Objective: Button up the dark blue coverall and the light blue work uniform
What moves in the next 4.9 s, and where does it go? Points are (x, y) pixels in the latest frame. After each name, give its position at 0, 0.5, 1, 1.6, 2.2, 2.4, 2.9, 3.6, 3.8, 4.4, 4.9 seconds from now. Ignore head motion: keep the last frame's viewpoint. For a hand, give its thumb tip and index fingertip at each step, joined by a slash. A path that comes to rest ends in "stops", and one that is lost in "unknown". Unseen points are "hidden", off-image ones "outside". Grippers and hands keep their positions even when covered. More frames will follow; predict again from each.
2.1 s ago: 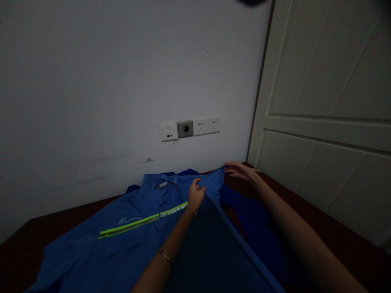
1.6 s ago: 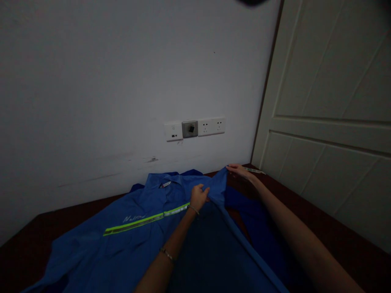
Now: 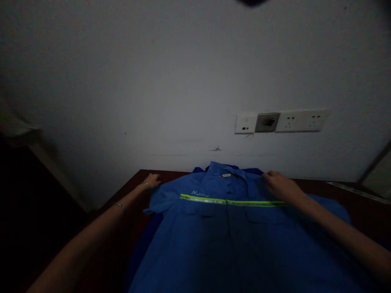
light blue work uniform shirt: (229, 232) (231, 229) (230, 227) stops
left hand: (161, 182)/(163, 179) (157, 188)/(152, 190) (154, 185)/(153, 184) (155, 188)/(160, 186) (208, 165)/(205, 162) (213, 164)/(210, 163) (214, 164)/(214, 166) (205, 165)/(205, 168) (213, 163)/(209, 162) (217, 174)/(220, 169) (212, 168)/(217, 168)
right hand: (269, 185)/(263, 181) (148, 218)/(148, 213) (149, 218)/(150, 218) (144, 237)/(138, 226) (235, 175)/(233, 167) (236, 177)/(234, 170) (238, 171)/(235, 170) (250, 168)/(248, 172) (247, 169)/(246, 174) (249, 167)/(245, 170) (237, 174)/(234, 169)

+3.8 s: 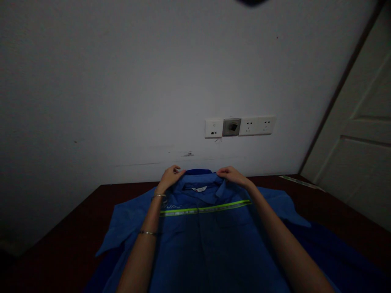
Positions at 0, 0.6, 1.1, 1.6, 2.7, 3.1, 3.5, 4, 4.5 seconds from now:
left hand: (185, 171)/(181, 170) (189, 182)/(193, 176) (184, 177)/(189, 176) (183, 176)/(185, 174) (184, 180)/(185, 180) (183, 177)/(185, 177) (182, 177)/(183, 178) (183, 172)/(184, 171) (181, 172)/(182, 172)
right hand: (217, 174)/(217, 179) (218, 172)/(216, 175) (209, 180)/(205, 175) (209, 177)/(207, 178) (186, 194)/(186, 187) (183, 195)/(178, 190) (179, 214)/(177, 213) (192, 193)/(190, 191) (218, 178)/(215, 177)

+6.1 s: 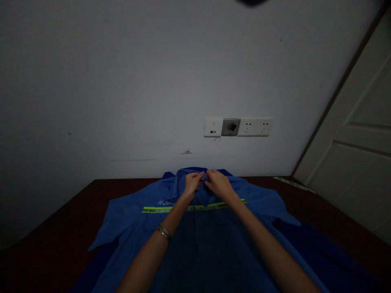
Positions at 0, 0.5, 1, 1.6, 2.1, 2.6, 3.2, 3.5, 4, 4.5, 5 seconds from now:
light blue work uniform shirt: (196, 237) (196, 236) (197, 236) (197, 237) (197, 236) (196, 234) (195, 236) (195, 237) (193, 240) (196, 254) (201, 288)
right hand: (208, 181)/(208, 177) (212, 176)/(212, 176) (215, 169)/(214, 169) (214, 166)/(214, 167) (215, 168)/(212, 165) (211, 169)/(208, 169) (206, 175)/(204, 174) (201, 195)/(202, 193) (202, 195)/(202, 192) (194, 219)/(196, 201) unknown

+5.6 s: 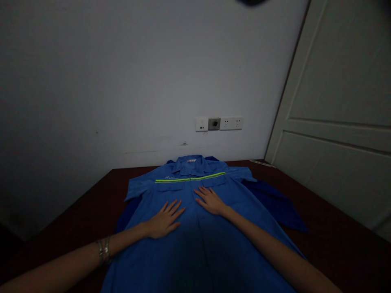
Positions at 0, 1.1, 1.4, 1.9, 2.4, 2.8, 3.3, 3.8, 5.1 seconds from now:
light blue work uniform shirt: (197, 220) (197, 220) (194, 207) (194, 207) (193, 206) (192, 206) (194, 209) (195, 211) (193, 201)
right hand: (197, 200)/(194, 191) (218, 169)/(214, 167) (229, 166)/(228, 165) (157, 194)/(154, 192) (125, 203)/(125, 204) (136, 185)/(133, 181) (153, 199)/(157, 191) (167, 204)/(166, 195) (177, 176)/(177, 175)

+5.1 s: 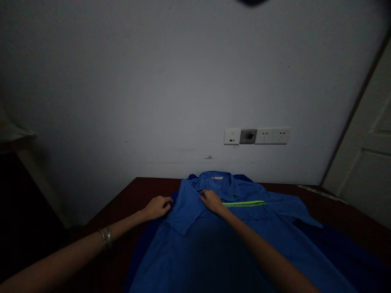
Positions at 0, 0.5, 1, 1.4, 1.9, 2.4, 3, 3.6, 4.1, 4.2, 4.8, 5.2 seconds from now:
light blue work uniform shirt: (221, 234) (220, 227) (219, 229) (219, 228) (220, 230) (220, 238) (222, 242) (230, 230) (234, 224) (233, 223) (235, 223) (240, 236)
left hand: (169, 205)/(173, 204) (187, 181)/(184, 180) (186, 180)/(183, 181) (186, 181)/(184, 180) (184, 176)/(183, 178) (167, 223)/(170, 220) (181, 214)/(175, 212) (247, 190)/(239, 192) unknown
right hand: (201, 197)/(201, 194) (201, 198)/(203, 198) (206, 198)/(205, 195) (209, 199)/(205, 196) (183, 220)/(182, 207) (178, 227)/(177, 212) (213, 221)/(209, 203) (318, 227)/(304, 215) (321, 224)/(312, 220) (322, 225)/(312, 220) (318, 220)/(310, 214) (307, 212)/(298, 209)

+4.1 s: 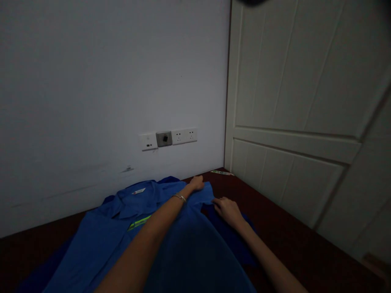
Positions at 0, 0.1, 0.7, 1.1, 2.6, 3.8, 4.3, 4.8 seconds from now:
light blue work uniform shirt: (156, 243) (157, 239) (157, 240) (152, 259) (154, 250) (150, 261) (143, 263) (142, 260)
right hand: (216, 205)/(212, 203) (216, 205)/(213, 203) (213, 202)/(211, 199) (202, 202)/(198, 201) (194, 211)/(192, 205) (197, 220)/(184, 212) (175, 189)/(171, 187) (171, 192)/(171, 189)

